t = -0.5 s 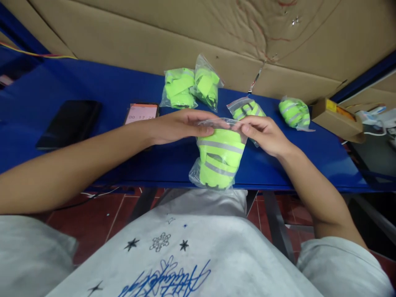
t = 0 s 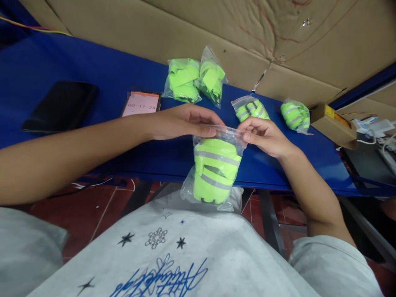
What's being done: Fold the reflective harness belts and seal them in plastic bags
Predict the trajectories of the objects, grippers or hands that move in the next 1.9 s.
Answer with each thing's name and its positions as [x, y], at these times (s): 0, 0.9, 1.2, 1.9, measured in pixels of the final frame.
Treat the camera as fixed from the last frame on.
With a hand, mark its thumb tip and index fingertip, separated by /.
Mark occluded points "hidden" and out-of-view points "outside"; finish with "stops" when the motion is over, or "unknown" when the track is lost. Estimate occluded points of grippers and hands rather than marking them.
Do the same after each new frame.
left hand: [219, 137]/[222, 135] [211, 135]/[209, 138] [211, 136]/[213, 135] [217, 141]/[221, 140]
right hand: [241, 138]/[236, 134] [235, 133]/[240, 136] [231, 133]/[237, 136] [226, 137]/[230, 140]

